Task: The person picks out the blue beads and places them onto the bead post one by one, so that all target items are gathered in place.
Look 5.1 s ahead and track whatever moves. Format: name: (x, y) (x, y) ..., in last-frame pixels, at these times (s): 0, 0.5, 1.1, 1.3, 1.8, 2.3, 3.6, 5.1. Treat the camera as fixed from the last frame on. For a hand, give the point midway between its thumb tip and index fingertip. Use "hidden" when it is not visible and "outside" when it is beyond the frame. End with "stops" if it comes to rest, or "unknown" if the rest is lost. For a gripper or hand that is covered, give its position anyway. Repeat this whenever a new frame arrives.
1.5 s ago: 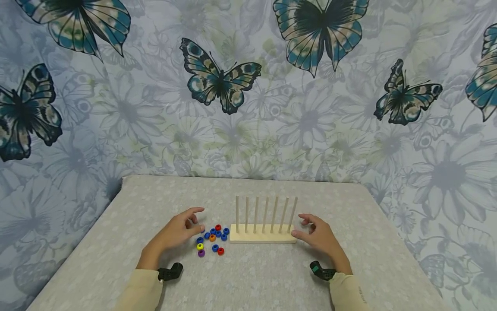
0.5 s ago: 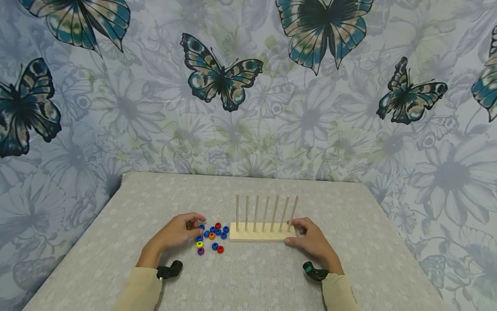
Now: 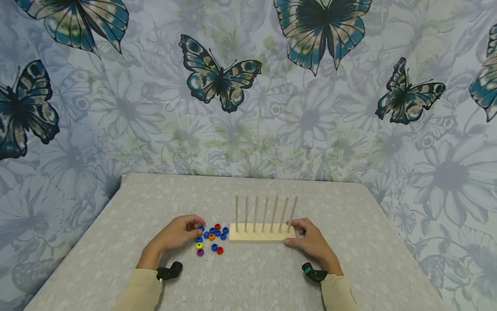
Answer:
blue bead: (202, 228) (202, 229) (199, 223) (200, 222) (203, 212) (210, 197) (231, 193) (236, 194)
left hand: (198, 229) (197, 229) (195, 223) (196, 223) (199, 213) (205, 199) (228, 193) (232, 194)

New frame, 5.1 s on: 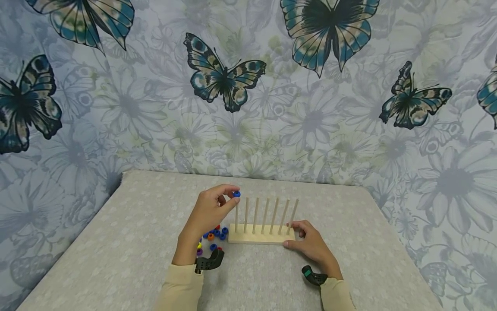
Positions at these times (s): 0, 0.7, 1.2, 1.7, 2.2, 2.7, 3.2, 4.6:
blue bead: (237, 194) (237, 197) (236, 231) stops
left hand: (234, 195) (234, 198) (230, 194) (216, 199) (197, 216) (196, 223) (192, 230) (195, 237)

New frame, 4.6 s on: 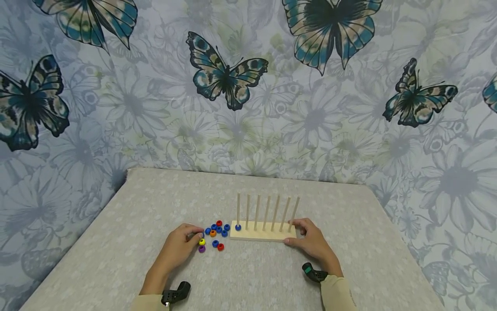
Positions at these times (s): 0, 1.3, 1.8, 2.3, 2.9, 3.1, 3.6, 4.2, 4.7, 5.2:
blue bead: (202, 236) (202, 235) (199, 232) (197, 230) (194, 222) (195, 219) (198, 206) (206, 187) (222, 180) (230, 184)
left hand: (197, 233) (195, 234) (194, 230) (192, 229) (189, 222) (191, 219) (195, 205) (203, 186) (219, 179) (227, 183)

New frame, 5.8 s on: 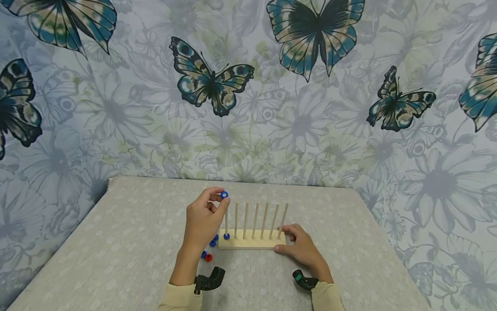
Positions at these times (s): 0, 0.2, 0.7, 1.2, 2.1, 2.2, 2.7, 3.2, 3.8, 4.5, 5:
blue bead: (224, 195) (223, 195) (225, 198) (227, 200) (227, 202) (227, 202) (226, 235) stops
left hand: (221, 194) (221, 196) (222, 198) (223, 200) (223, 202) (223, 202) (220, 200) (206, 195) (194, 202) (187, 213) (187, 224)

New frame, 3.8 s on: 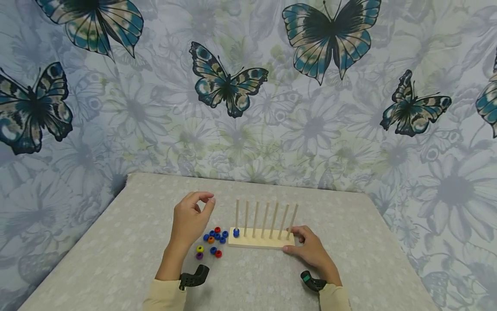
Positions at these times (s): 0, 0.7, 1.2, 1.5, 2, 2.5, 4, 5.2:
blue bead: (206, 238) (206, 238) (206, 238) (206, 238) (206, 238) (207, 237) (207, 234) (202, 223)
left hand: (208, 198) (201, 209) (200, 220) (201, 225) (203, 234) (203, 236) (202, 234) (198, 222)

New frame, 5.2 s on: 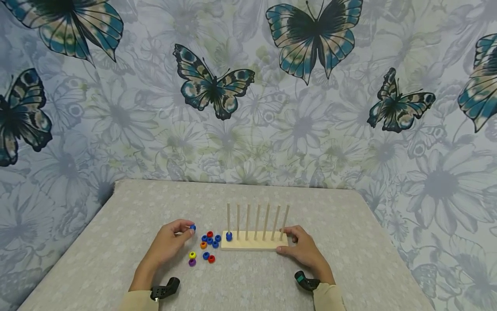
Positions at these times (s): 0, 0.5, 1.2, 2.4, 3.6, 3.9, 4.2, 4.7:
blue bead: (193, 228) (192, 211) (204, 202) (222, 198) (228, 202) stops
left hand: (188, 227) (188, 210) (200, 203) (218, 200) (225, 202) stops

